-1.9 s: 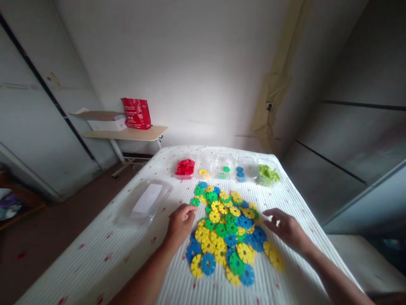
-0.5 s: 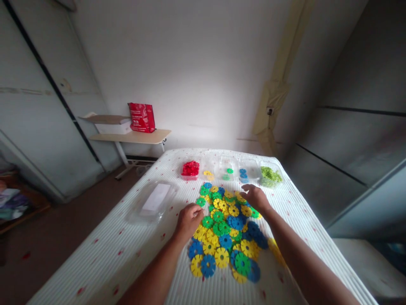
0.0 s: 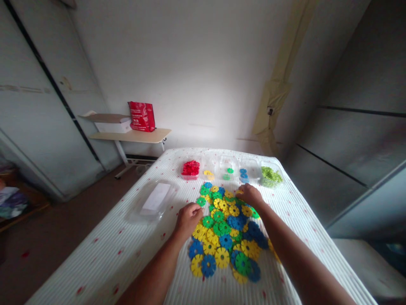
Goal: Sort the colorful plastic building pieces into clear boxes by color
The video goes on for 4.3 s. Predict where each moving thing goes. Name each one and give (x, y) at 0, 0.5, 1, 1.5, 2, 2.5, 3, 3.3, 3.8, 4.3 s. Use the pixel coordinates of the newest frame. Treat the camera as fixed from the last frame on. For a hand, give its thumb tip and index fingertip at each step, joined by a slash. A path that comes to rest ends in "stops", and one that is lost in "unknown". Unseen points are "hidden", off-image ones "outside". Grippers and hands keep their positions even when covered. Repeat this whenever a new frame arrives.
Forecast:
yellow plastic flower disc: (239, 196) (244, 199) (244, 197) (227, 179) (213, 174) stops
green plastic flower disc: hidden (258, 212) (258, 212) (258, 212) (258, 212) (258, 212) (252, 202) (262, 197) (265, 215) (263, 215)
right hand: (238, 194)/(239, 191) (243, 189)/(241, 189) (245, 202)/(240, 194) (227, 183)/(225, 178) (229, 178)/(226, 176) (257, 198)/(252, 194) (243, 203)/(242, 197) (253, 198)/(252, 192) (258, 217)/(251, 209) (255, 217)/(252, 209)

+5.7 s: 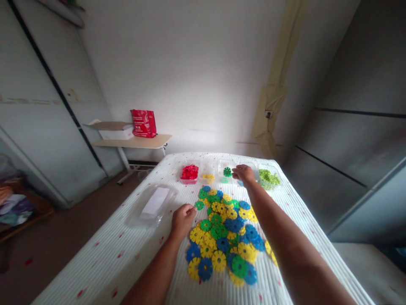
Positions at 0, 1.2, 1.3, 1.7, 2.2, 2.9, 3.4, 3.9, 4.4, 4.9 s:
blue plastic flower disc: (244, 205) (244, 201) (243, 195) (242, 180) (243, 182) hidden hidden hidden hidden hidden
yellow plastic flower disc: (279, 261) (279, 261) (279, 261) (279, 261) (279, 261) (280, 256) (274, 252) (233, 213) (207, 179) hidden
yellow plastic flower disc: (269, 248) (269, 248) (269, 248) (269, 248) (269, 248) (272, 248) (270, 249) (232, 211) (206, 178) hidden
right hand: (231, 169)/(232, 169) (243, 203)/(242, 200) (243, 198)/(241, 194) (245, 176)/(247, 168) (265, 210)/(260, 210) (283, 264)/(275, 249) (274, 257)/(267, 248) (235, 219)/(234, 213) (212, 175)/(212, 168) (255, 202)/(254, 204)

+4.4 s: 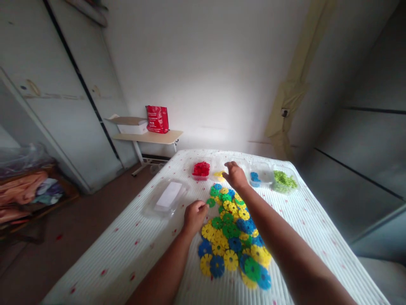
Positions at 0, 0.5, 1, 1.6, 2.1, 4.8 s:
right hand: (225, 173)/(224, 166) (269, 204)/(267, 205) (270, 205)/(268, 206) (270, 205)/(268, 205) (270, 205)/(268, 206) outside/(277, 291)

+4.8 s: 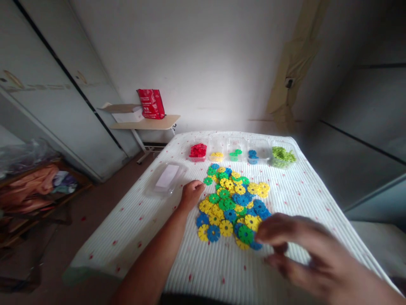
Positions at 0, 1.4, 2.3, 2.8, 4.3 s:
green plastic flower disc: (246, 235) (246, 235) (234, 201) (226, 202) hidden
left hand: (204, 185)/(203, 190) (205, 185)/(204, 190) (205, 185)/(204, 190) (205, 185)/(204, 190) (203, 203)/(205, 196)
right hand: (280, 273)/(260, 251) (262, 190)/(260, 194) (236, 209)/(228, 197) (230, 208)/(226, 198) (270, 181)/(273, 185)

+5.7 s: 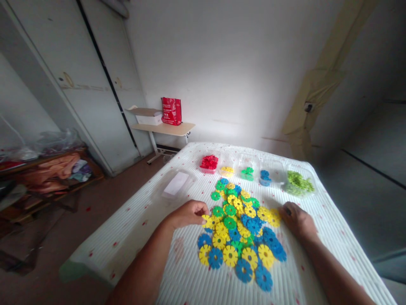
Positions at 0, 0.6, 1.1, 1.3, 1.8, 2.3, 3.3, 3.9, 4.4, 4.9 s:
yellow plastic flower disc: (208, 221) (212, 220) (212, 218) (211, 214) (221, 181) (229, 168) hidden hidden hidden hidden
blue plastic flower disc: hidden hidden hidden (238, 189) hidden hidden (240, 189) (269, 197) (297, 204) (287, 209)
blue plastic flower disc: hidden hidden hidden hidden hidden hidden (239, 191) (261, 201) (282, 210) (281, 210)
left hand: (204, 223)/(206, 219) (210, 226)/(213, 217) (208, 222)/(211, 214) (210, 218)/(209, 214) (222, 182)/(219, 182) (223, 177)/(223, 174) (215, 195)/(219, 196) stops
right hand: (281, 208)/(284, 214) (281, 208)/(284, 213) (281, 208)/(284, 214) (282, 208)/(284, 213) (281, 208)/(284, 213) (282, 207)/(284, 213) (241, 194)/(237, 187) unknown

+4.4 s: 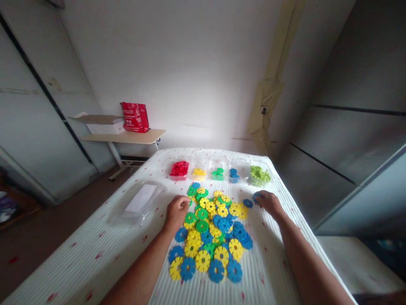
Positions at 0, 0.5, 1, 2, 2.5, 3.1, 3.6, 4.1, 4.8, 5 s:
blue plastic flower disc: (258, 196) (251, 201) (246, 185) (234, 175) hidden hidden hidden hidden hidden hidden
blue plastic flower disc: (248, 203) (247, 203) (245, 187) (235, 176) hidden hidden hidden hidden hidden hidden
blue plastic flower disc: hidden hidden hidden hidden hidden (247, 219) (247, 221) (247, 219) (246, 219) (245, 198)
right hand: (257, 198)/(254, 199) (250, 205)/(247, 201) (248, 187)/(247, 183) (247, 221)/(237, 218) (232, 223)/(227, 216) (253, 217)/(248, 213) (254, 239)/(248, 235) (252, 221)/(247, 218) (249, 222)/(244, 222) (245, 199)/(242, 198)

